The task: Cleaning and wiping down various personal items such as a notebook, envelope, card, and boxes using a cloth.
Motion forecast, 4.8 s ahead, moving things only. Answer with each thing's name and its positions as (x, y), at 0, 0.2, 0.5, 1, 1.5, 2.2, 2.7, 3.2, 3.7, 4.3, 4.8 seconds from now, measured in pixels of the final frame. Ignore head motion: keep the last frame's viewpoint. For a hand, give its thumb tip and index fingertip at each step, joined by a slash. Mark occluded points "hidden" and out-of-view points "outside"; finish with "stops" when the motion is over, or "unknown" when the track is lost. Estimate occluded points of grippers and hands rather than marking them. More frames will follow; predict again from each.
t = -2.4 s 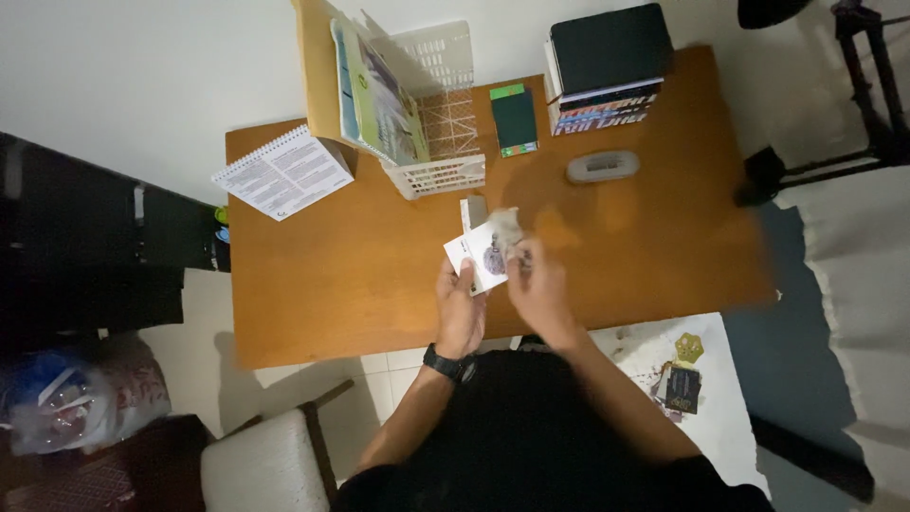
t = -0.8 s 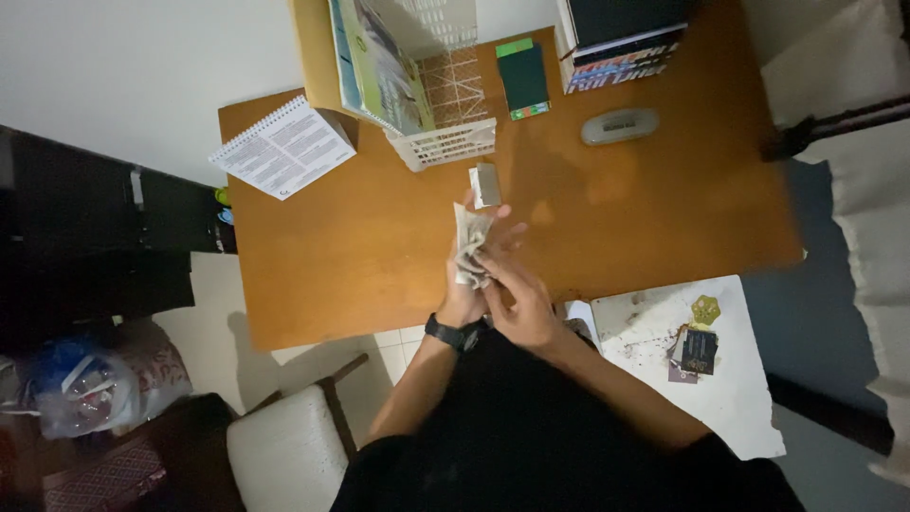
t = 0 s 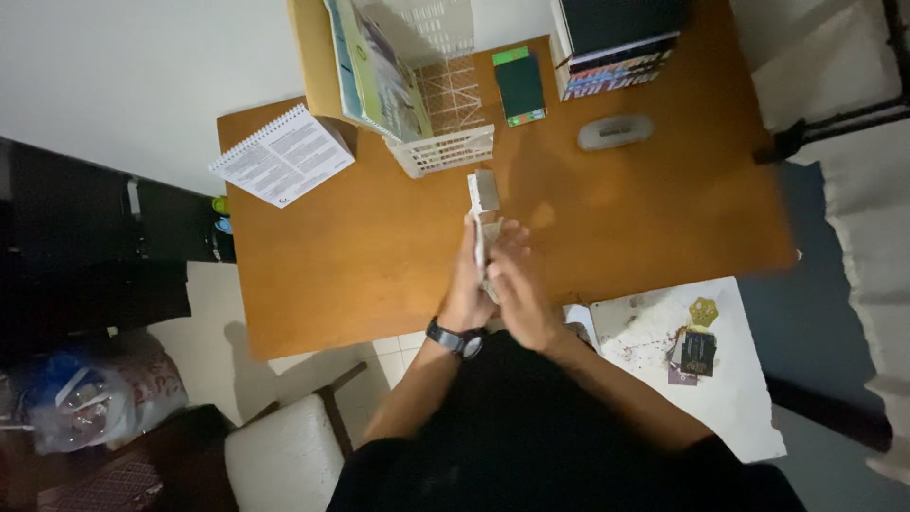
white BOYA microphone booklet: (479, 245) (491, 244) (510, 247) (488, 256) (446, 237) (446, 283) (404, 267) (428, 247) (503, 206) (562, 153) (537, 122)
crumpled off-white cloth: (492, 249) (519, 239) (559, 236) (510, 213) (489, 232) (461, 242) (462, 267) (474, 264) (483, 276) stops
left hand: (463, 225)/(495, 219) (488, 226)/(469, 208) (493, 237)/(504, 225) (487, 246)/(495, 222) (436, 243)/(469, 238) (435, 271)/(450, 261) (384, 266)/(400, 258) (411, 247)/(418, 241) (492, 201)/(491, 198) (573, 127)/(568, 120) (545, 114)/(547, 114)
right hand: (493, 274)/(480, 248) (511, 245)/(504, 217) (534, 238)/(541, 226) (512, 257)/(491, 224) (475, 285)/(452, 249) (475, 287)/(441, 254) (474, 296)/(450, 273) (472, 273)/(468, 260) (546, 205)/(543, 195) (595, 150)/(595, 145) (574, 95)/(574, 88)

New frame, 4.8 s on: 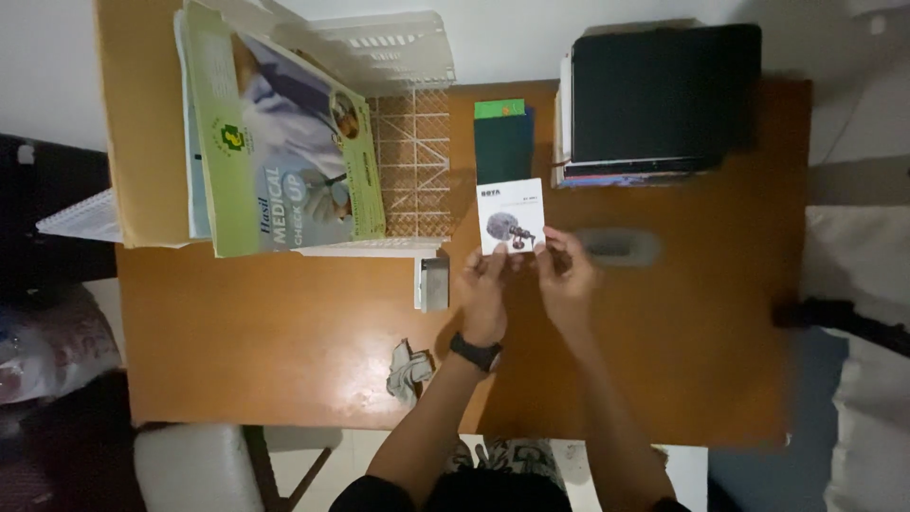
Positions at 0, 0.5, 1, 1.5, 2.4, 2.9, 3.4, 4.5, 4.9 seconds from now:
white BOYA microphone booklet: (510, 216) (506, 170) (503, 163) (511, 168) stops
dark card with gold print: (645, 452) (645, 452) (645, 452) (645, 452) (645, 452) (645, 452) (645, 452) (667, 454) (693, 468)
left hand: (501, 250)/(506, 245) (480, 197)/(476, 191) (484, 198)/(475, 183) (491, 196)/(471, 179) outside outside outside (664, 505)/(664, 478) (662, 504)/(665, 478)
right hand: (539, 244)/(544, 229) (526, 197)/(532, 185) (521, 192)/(528, 176) (519, 200)/(529, 179) outside outside outside (687, 491)/(697, 490) (709, 505)/(705, 504)

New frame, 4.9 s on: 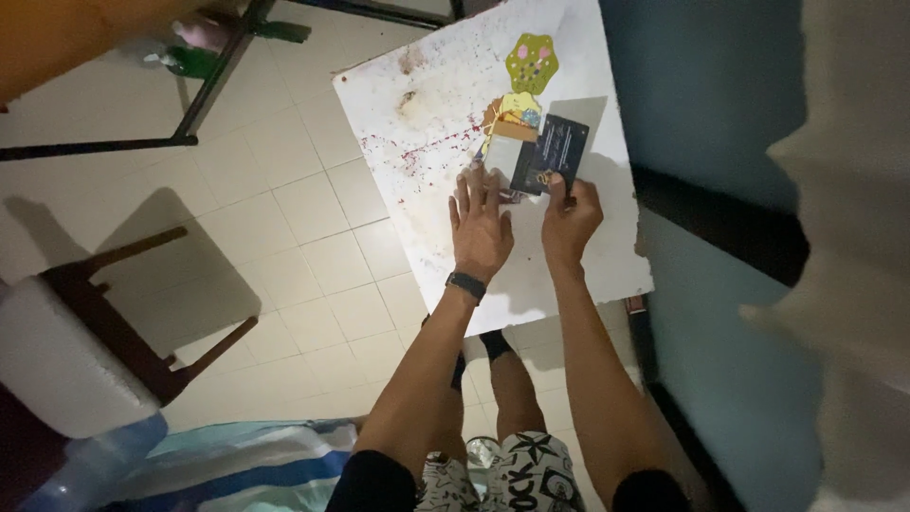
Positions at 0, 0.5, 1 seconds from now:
dark card with gold print: (557, 156) (423, 287) (33, 356)
left hand: (502, 216)/(490, 170) (391, 288)/(415, 289) outside
right hand: (551, 176)/(554, 182) (432, 318)/(435, 334) (74, 387)/(108, 381)

